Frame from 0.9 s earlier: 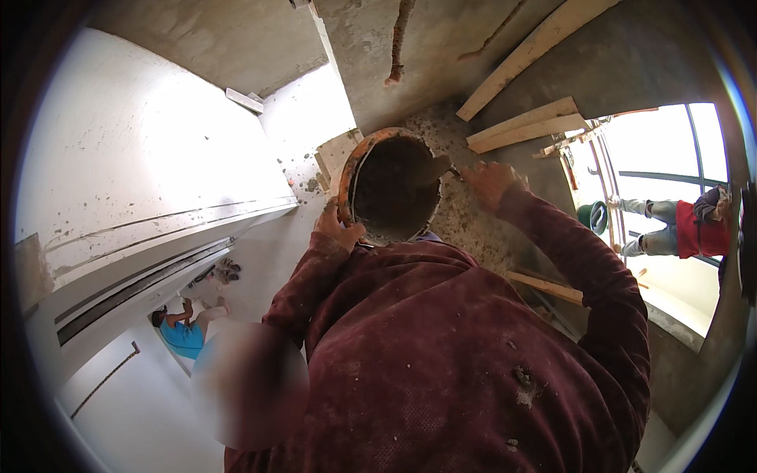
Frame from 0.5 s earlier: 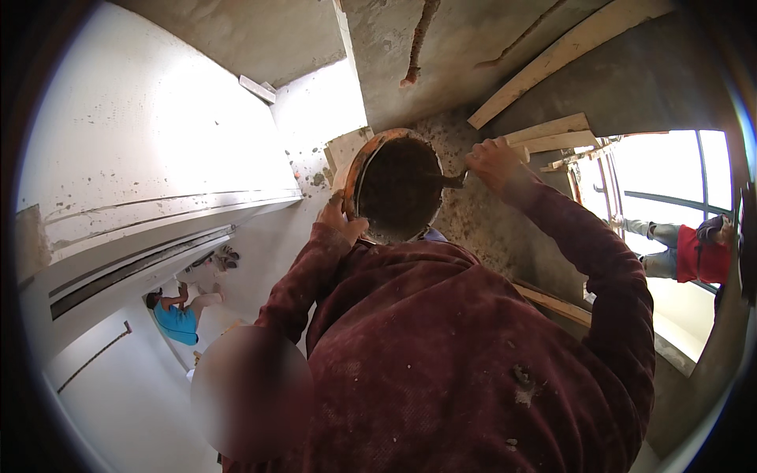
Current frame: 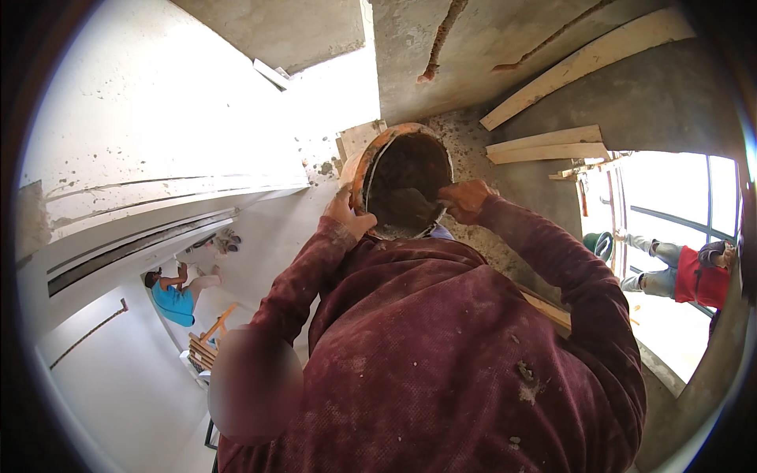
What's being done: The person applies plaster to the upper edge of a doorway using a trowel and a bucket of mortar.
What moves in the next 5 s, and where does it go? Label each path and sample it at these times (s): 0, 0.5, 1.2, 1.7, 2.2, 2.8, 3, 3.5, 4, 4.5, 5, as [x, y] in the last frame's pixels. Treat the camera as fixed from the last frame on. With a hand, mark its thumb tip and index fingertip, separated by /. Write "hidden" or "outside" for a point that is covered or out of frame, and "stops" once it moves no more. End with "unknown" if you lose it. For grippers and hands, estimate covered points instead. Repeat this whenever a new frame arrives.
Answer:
orange mortar bucket: [400, 182] [363, 171] [240, 92] outside hidden outside outside [284, 27] [335, 77] [347, 81] [322, 78]
metal plastering trowel: [414, 203] [396, 183] hidden hidden hidden hidden hidden [376, 29] [394, 91] [381, 131] [385, 58]
left hand: [370, 217]/[354, 193] [335, 220]/[325, 207] [246, 151]/[230, 151] [122, 45]/[120, 44] unknown
right hand: [452, 210]/[444, 200] [440, 205]/[434, 189] outside unknown

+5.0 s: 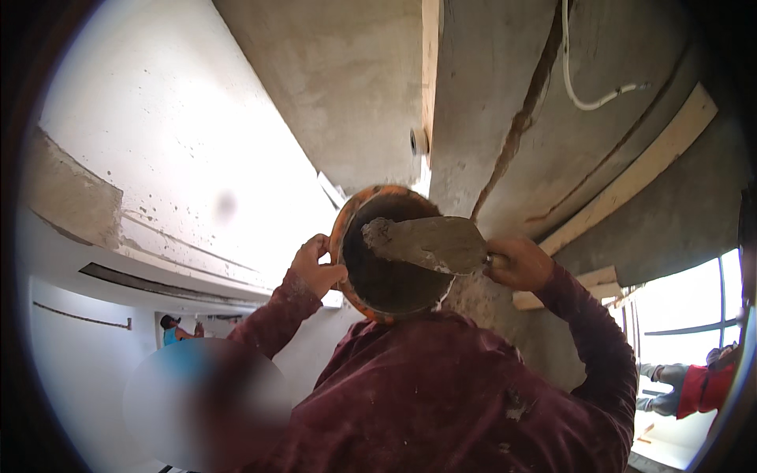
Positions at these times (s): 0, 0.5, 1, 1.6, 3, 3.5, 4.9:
orange mortar bucket: [392, 252] [370, 155] [346, 43] [371, 55] [328, 121] [343, 167] [280, 279]
metal plastering trowel: [438, 244] outside hidden hidden [382, 19] [421, 180] [313, 284]
left hand: [340, 271]/[341, 252] [311, 159]/[304, 154] [272, 30]/[270, 32] [305, 18]/[307, 21] [272, 104]/[268, 97] [295, 148]/[288, 141] [241, 254]/[230, 259]
right hand: [489, 271]/[488, 255] [534, 7]/[544, 11] unknown

